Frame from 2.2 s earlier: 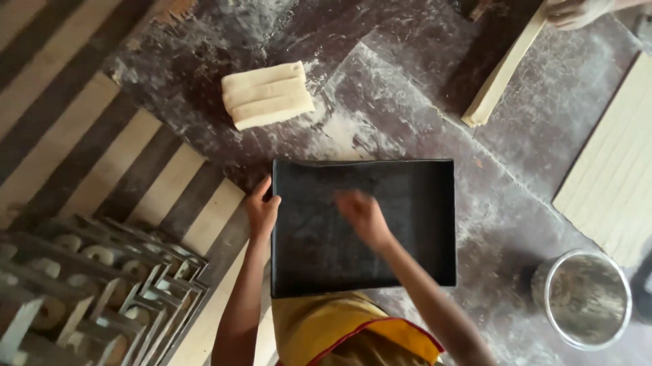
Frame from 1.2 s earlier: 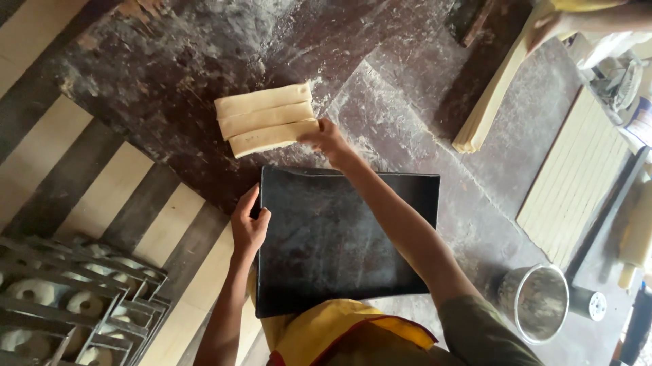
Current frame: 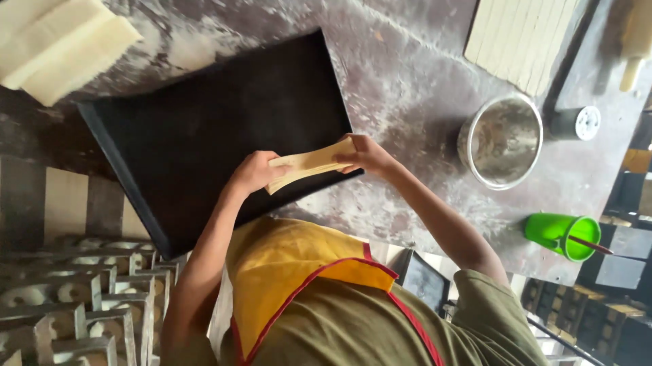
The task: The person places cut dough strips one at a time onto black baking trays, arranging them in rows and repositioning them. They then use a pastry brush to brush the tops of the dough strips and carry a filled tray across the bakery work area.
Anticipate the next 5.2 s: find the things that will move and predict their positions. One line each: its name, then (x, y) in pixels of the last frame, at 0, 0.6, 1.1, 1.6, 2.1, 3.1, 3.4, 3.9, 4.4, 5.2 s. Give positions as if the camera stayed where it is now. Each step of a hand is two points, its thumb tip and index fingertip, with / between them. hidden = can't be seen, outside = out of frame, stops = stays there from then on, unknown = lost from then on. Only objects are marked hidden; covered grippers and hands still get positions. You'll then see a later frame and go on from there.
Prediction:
dough strip: (311, 164) (319, 175) (317, 189) stops
dough strip: hidden hidden hidden hidden hidden (288, 93) (290, 93) (284, 91) (272, 86) (296, 113)
dough strip: hidden hidden hidden hidden hidden hidden hidden (275, 59) (279, 78) (279, 78)
left hand: (291, 168)/(285, 166) (301, 188)/(295, 181) (291, 171)/(287, 172) (289, 170)/(279, 166) (276, 149)/(268, 145) (255, 101)/(250, 94) (260, 97)/(258, 97) (241, 70)/(238, 72) (257, 108)/(240, 90) (204, 133)/(186, 113)
right hand: (335, 155)/(334, 147) (354, 168)/(343, 159) (347, 166)/(336, 154) (342, 149)/(344, 137) (339, 128)/(338, 122) (321, 82)/(321, 74) (325, 85)/(327, 79) (318, 49)/(319, 48) (307, 92)/(304, 72) (335, 108)/(319, 86)

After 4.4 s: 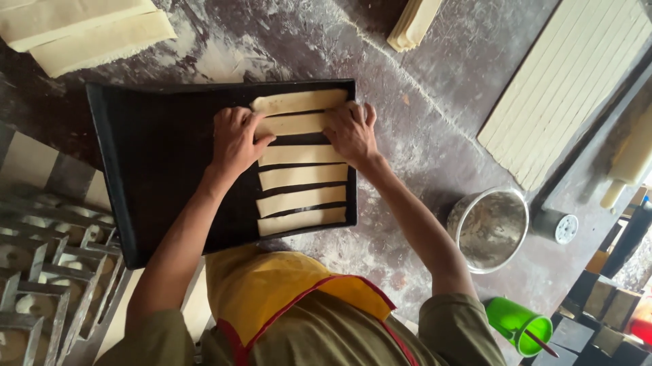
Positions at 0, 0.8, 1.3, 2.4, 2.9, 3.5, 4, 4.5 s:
black baking tray: (226, 168) (226, 168) (257, 188) (290, 161) stops
dough strip: (293, 125) (351, 151) stops
dough strip: hidden hidden hidden (105, 53) (46, 48) (228, 198) (222, 205) (216, 207)
left hand: (271, 138)/(260, 117) (211, 156)/(199, 135) (141, 181)/(131, 147) (114, 124)/(104, 94) (2, 50)/(51, 46) (200, 195)/(200, 182) (192, 211)/(191, 200) (200, 177)/(190, 169)
right hand: (324, 134)/(327, 114) (347, 160)/(338, 136) (357, 195)/(354, 173) (93, 7)/(116, 10) outside (246, 215)/(253, 204) (242, 226)/(244, 201) (253, 203)/(263, 190)

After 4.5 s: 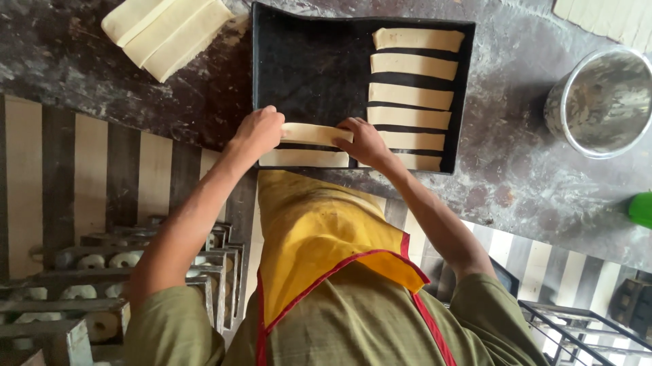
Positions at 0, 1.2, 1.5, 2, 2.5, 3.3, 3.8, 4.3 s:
dough strip: hidden (315, 86) (315, 81) (312, 86) (310, 83) (307, 82) (307, 82) (310, 63)
dough strip: hidden hidden hidden hidden hidden (312, 40) (307, 28) (307, 28)
left hand: (284, 132)/(274, 129) (285, 79)/(275, 79) (283, 64)/(275, 66) (280, 78)/(277, 73) (281, 81)/(278, 64) (276, 28)/(270, 19) (289, 65)/(284, 52) (285, 76)/(281, 53)
right hand: (335, 141)/(340, 127) (350, 89)/(351, 82) (347, 85)/(347, 76) (348, 86)/(349, 82) (348, 81)/(349, 78) (351, 47)/(355, 29) (331, 65)/(329, 48) (333, 67)/(334, 47)

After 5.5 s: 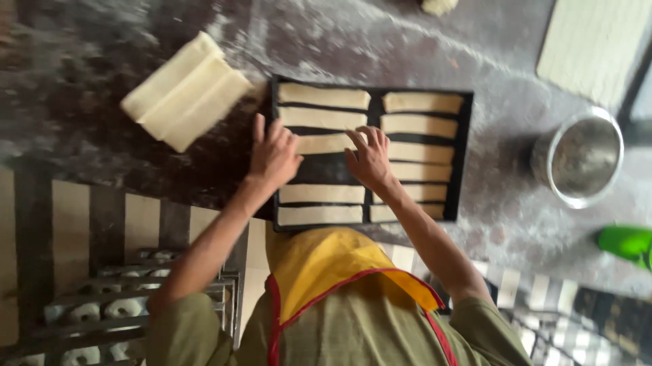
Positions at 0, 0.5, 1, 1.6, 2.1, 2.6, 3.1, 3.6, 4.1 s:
black baking tray: (370, 155) (370, 155) (370, 155) (370, 155) (370, 155) (370, 155) (368, 154) (416, 184) (391, 179)
dough strip: hidden (215, 111) (208, 118) (331, 164) (317, 164) (318, 171) stops
left hand: (301, 158)/(294, 142) (245, 171)/(238, 160) (159, 163)/(147, 150) (305, 165)/(305, 155) (303, 177)/(296, 161) (300, 152)/(300, 137) (291, 156)/(290, 120) (351, 176)/(353, 139) (350, 175)/(351, 140)
right hand: (348, 151)/(348, 131) (239, 87)/(238, 70) (196, 118)/(204, 114) (360, 163)/(357, 155) (357, 167)/(361, 151) (379, 159)/(383, 143) (456, 222)/(459, 217) (487, 248)/(485, 249) outside/(640, 269)

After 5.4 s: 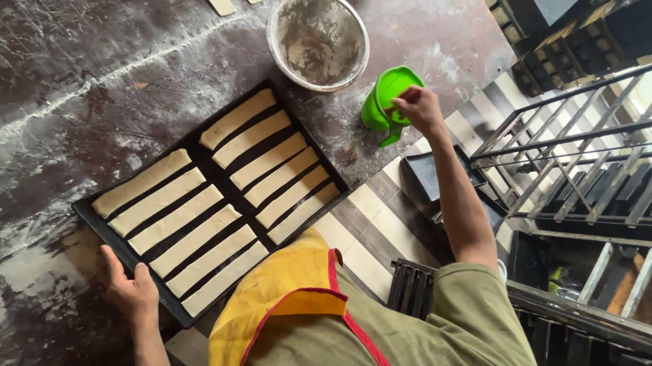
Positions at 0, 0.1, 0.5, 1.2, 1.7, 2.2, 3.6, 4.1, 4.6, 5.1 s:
black baking tray: (212, 201) (210, 204) (210, 205) (218, 211) (214, 208) (204, 204) (197, 217) (184, 224) (190, 224) (193, 218)
red-handled pastry brush: (403, 100) (415, 105) (439, 135) (286, 127) (258, 195) (321, 184) (199, 309) (209, 245) (144, 266) (162, 204)
left hand: (140, 265)/(104, 247) (140, 266)/(102, 247) (139, 269)/(102, 251) (134, 277)/(105, 260) (136, 276)/(110, 260) (133, 276)/(105, 259) (130, 280)/(104, 266) (114, 287)/(97, 271) stops
right hand: (396, 100)/(398, 101) (418, 96)/(416, 100) (464, 145)/(462, 150) (292, 129)/(289, 127) (275, 187)/(271, 185) (320, 192)/(317, 188) (189, 310)/(189, 316) (189, 259)/(189, 261) (142, 255)/(136, 263) (143, 206)/(139, 215)

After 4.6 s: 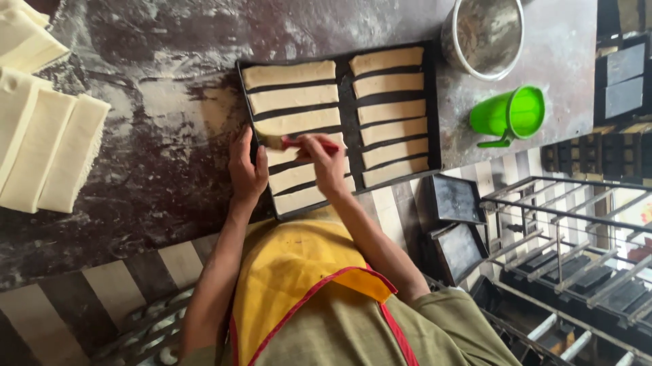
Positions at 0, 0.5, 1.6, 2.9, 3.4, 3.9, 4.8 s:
black baking tray: (339, 127) (343, 122) (353, 122) (357, 162) (377, 304) (360, 325) outside
red-handled pastry brush: (291, 143) (330, 97) (371, 129) (531, 128) hidden hidden hidden
left hand: (262, 147)/(249, 126) (261, 146)/(250, 128) (269, 147)/(259, 131) (311, 233)/(289, 210) (420, 228)/(433, 242) (516, 345)/outside outside
right hand: (317, 131)/(304, 136) (340, 89)/(328, 95) (401, 131)/(395, 130) (417, 187)/(408, 190) unknown

